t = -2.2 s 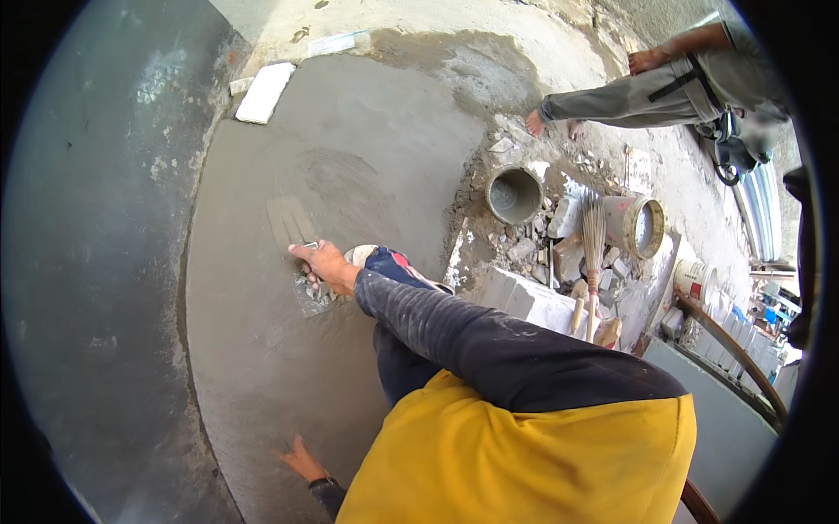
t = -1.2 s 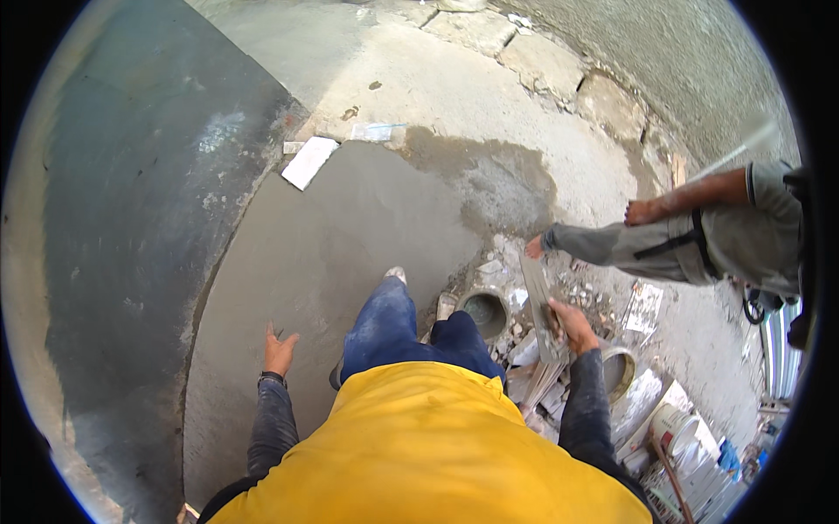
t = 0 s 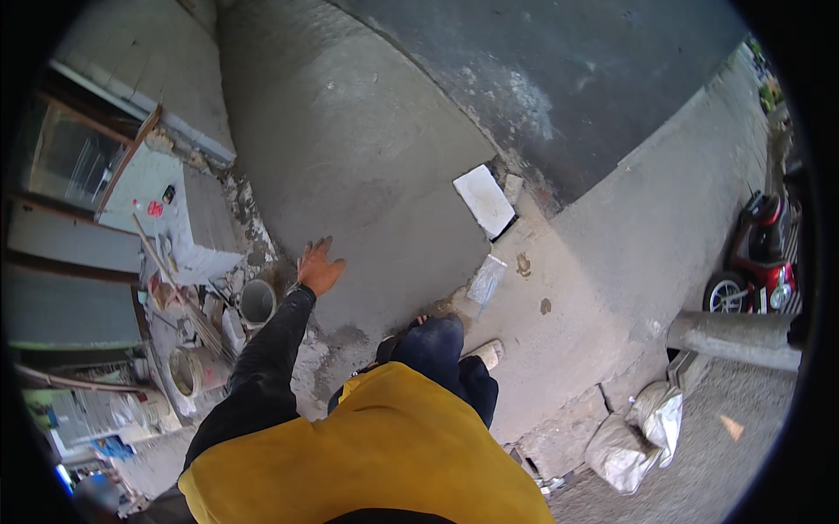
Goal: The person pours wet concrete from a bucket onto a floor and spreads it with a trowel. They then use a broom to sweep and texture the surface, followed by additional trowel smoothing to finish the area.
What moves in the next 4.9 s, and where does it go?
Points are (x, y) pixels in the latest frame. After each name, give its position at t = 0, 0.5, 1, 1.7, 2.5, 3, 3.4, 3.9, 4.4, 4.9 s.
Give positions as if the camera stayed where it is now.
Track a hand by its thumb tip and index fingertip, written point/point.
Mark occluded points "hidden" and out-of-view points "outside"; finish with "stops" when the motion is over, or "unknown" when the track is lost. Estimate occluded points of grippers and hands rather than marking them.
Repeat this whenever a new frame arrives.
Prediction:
rectangular metal finishing trowel: hidden (609, 294) (511, 209) (424, 123) (372, 88) (303, 146) (313, 184) (350, 120) (308, 149) (274, 180)
left hand: (344, 266)/(328, 242) (355, 398)/(327, 389) (359, 429)/(349, 432) (232, 324)/(213, 311) (265, 284)/(255, 284) (284, 278)/(272, 275) (271, 268)/(260, 269) (272, 279)/(261, 291) (278, 265)/(267, 277) unknown
right hand: (512, 470)/(510, 475) (615, 294)/(628, 289) (511, 204)/(531, 198) (420, 119)/(434, 117) (369, 83)/(380, 83) (304, 141)/(309, 134) (320, 177)/(318, 172) (348, 114)/(358, 118) (307, 143)/(314, 150) (272, 178)/(284, 175)

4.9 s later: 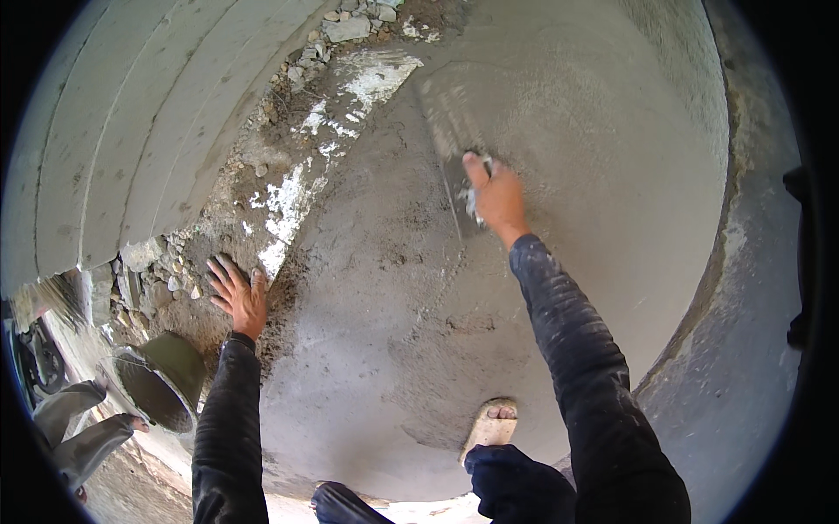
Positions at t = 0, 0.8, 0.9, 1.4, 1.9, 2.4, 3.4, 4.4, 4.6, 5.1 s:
rectangular metal finishing trowel: (459, 155) (526, 122) (514, 109) (436, 193) (508, 138) (452, 215) (529, 207) (387, 161) (435, 189) (562, 288)
right hand: (466, 159)/(479, 175) (530, 123)/(542, 139) (526, 110)/(536, 134) (454, 210)/(482, 210) (520, 147)/(535, 155) (463, 233)/(483, 234) (523, 216)/(520, 229) (383, 178)/(392, 188) (421, 185)/(424, 196) (559, 293)/(550, 297)

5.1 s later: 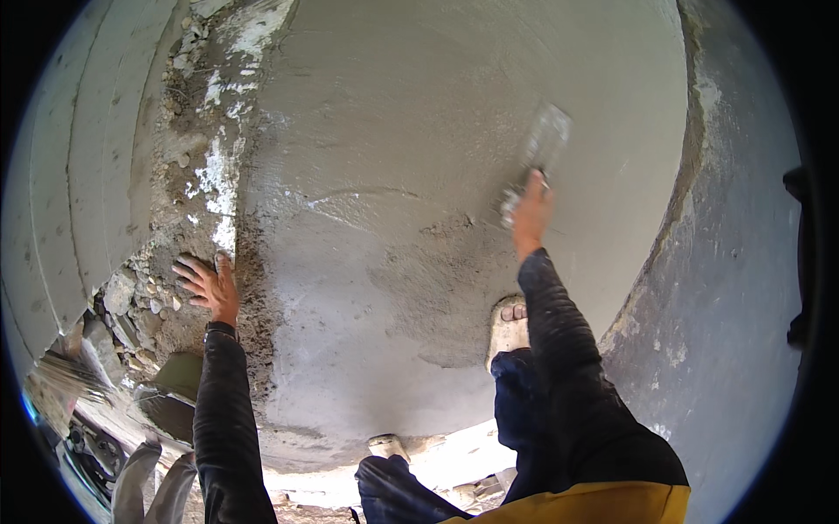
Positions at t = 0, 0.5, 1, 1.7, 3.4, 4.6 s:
rectangular metal finishing trowel: (535, 165) (374, 196) (585, 251) (611, 193) (586, 279) (529, 500)
left hand: (221, 253)/(181, 256) (206, 249)/(168, 249) (198, 269)/(163, 264) (258, 442)/(228, 421) (365, 450)/(342, 418) outside
right hand: (531, 170)/(525, 178) (383, 223)/(397, 219) (593, 252)/(593, 253) (602, 199)/(603, 197) (579, 292)/(574, 296) (535, 493)/(533, 493)

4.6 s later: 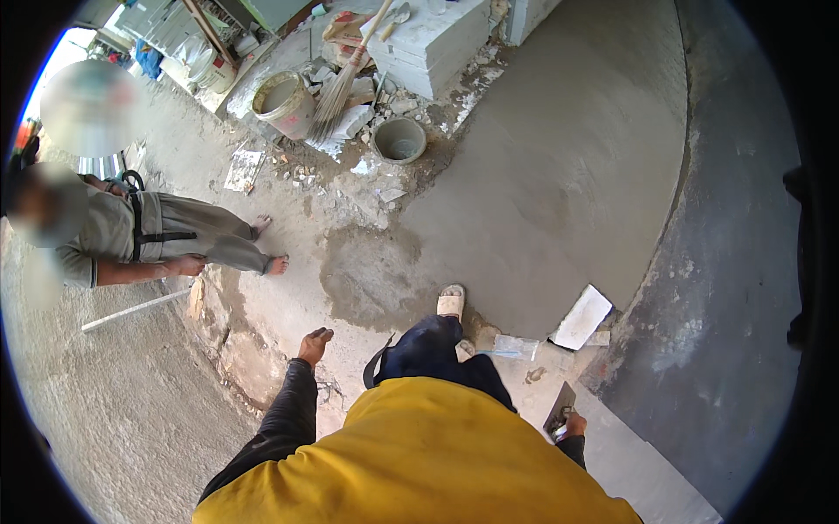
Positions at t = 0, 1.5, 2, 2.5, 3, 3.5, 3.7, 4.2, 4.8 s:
rectangular metal finishing trowel: (560, 414) (401, 145) stops
stick broom with wooden handle: (354, 63) (354, 63) (354, 63) (357, 57) (315, 21) (393, 178) (407, 227) (516, 368) (635, 305)
left hand: (332, 333)/(329, 330) (241, 318)/(236, 320) (337, 94)/(323, 74) (358, 75)/(353, 75) (330, 41)/(326, 37) (381, 184)/(398, 166) (396, 212)/(420, 197) (343, 197)/(349, 167) (431, 215)/(422, 186)
right hand: (566, 411)/(564, 412) (401, 156)/(412, 155) (424, 214)/(440, 225) (356, 322)/(371, 346) (430, 182)/(454, 176) (432, 268)/(462, 245) (410, 335)/(429, 341) (448, 398)/(432, 407) (561, 390)/(547, 400)

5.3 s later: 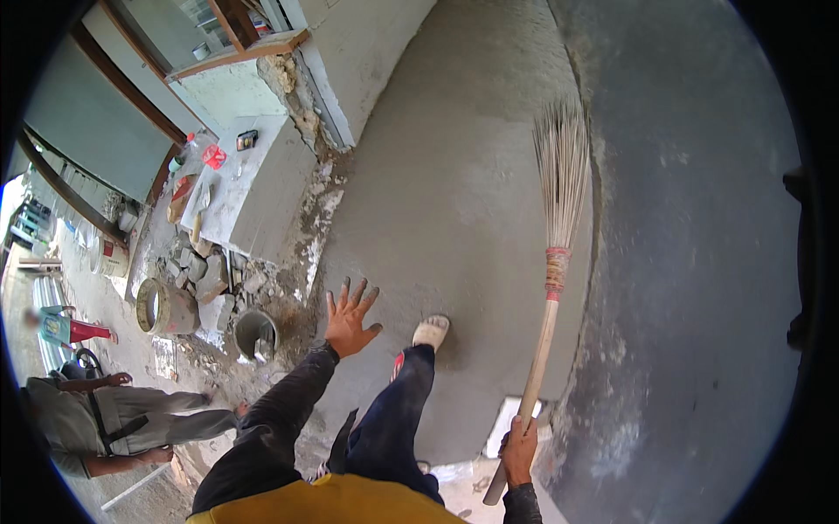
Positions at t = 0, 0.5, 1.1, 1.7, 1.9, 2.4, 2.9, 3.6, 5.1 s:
stick broom with wooden handle: (556, 272) (427, 105) (376, 106) (363, 178) (369, 188) (390, 122) (406, 172) (385, 167) (427, 205)
left hand: (372, 326)/(367, 286) (316, 200)/(307, 183) (391, 210)/(382, 213) (378, 298)/(368, 303) (392, 310)/(382, 313) (363, 378)/(339, 369) (393, 335)/(371, 322) (361, 353)/(342, 341) (358, 369)/(341, 355)
right hand: (517, 415)/(515, 422) (444, 191)/(442, 208) (379, 162)/(377, 177) (362, 244)/(362, 263) (375, 253)/(374, 272) (407, 160)/(407, 177) (426, 239)/(431, 259) (404, 231)/(408, 252) (441, 279)/(447, 296)

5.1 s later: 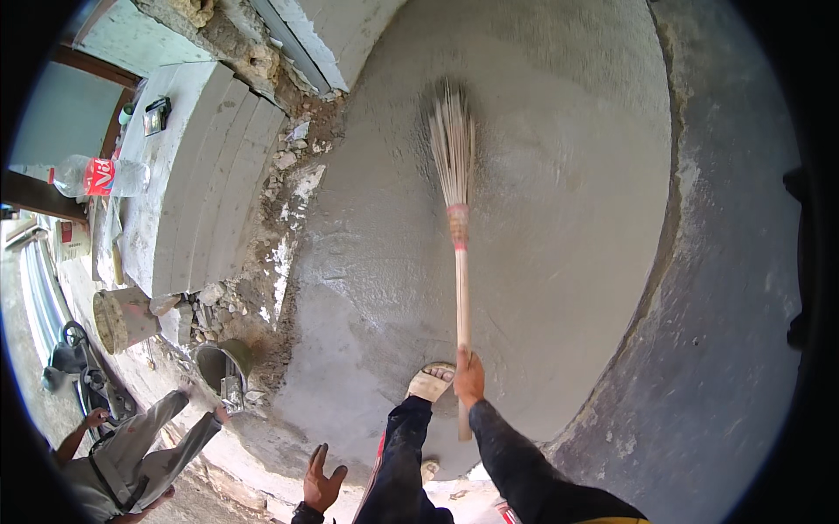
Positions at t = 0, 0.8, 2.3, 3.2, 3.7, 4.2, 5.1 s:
stick broom with wooden handle: (459, 225) (527, 142) (478, 308) (595, 238) (524, 141) (511, 222) (461, 432)
left hand: (345, 471)/(322, 447) (348, 465)/(327, 439) (421, 486)/(419, 454) (434, 483)/(438, 453) (440, 468)/(435, 432) (436, 478)/(438, 446) (410, 497)/(422, 476)
right hand: (461, 347)/(462, 360) (503, 328)/(499, 330) (474, 405)/(471, 411) (534, 392)/(525, 390) (509, 235)/(498, 254) (495, 329)/(488, 336) (447, 505)/(443, 510)

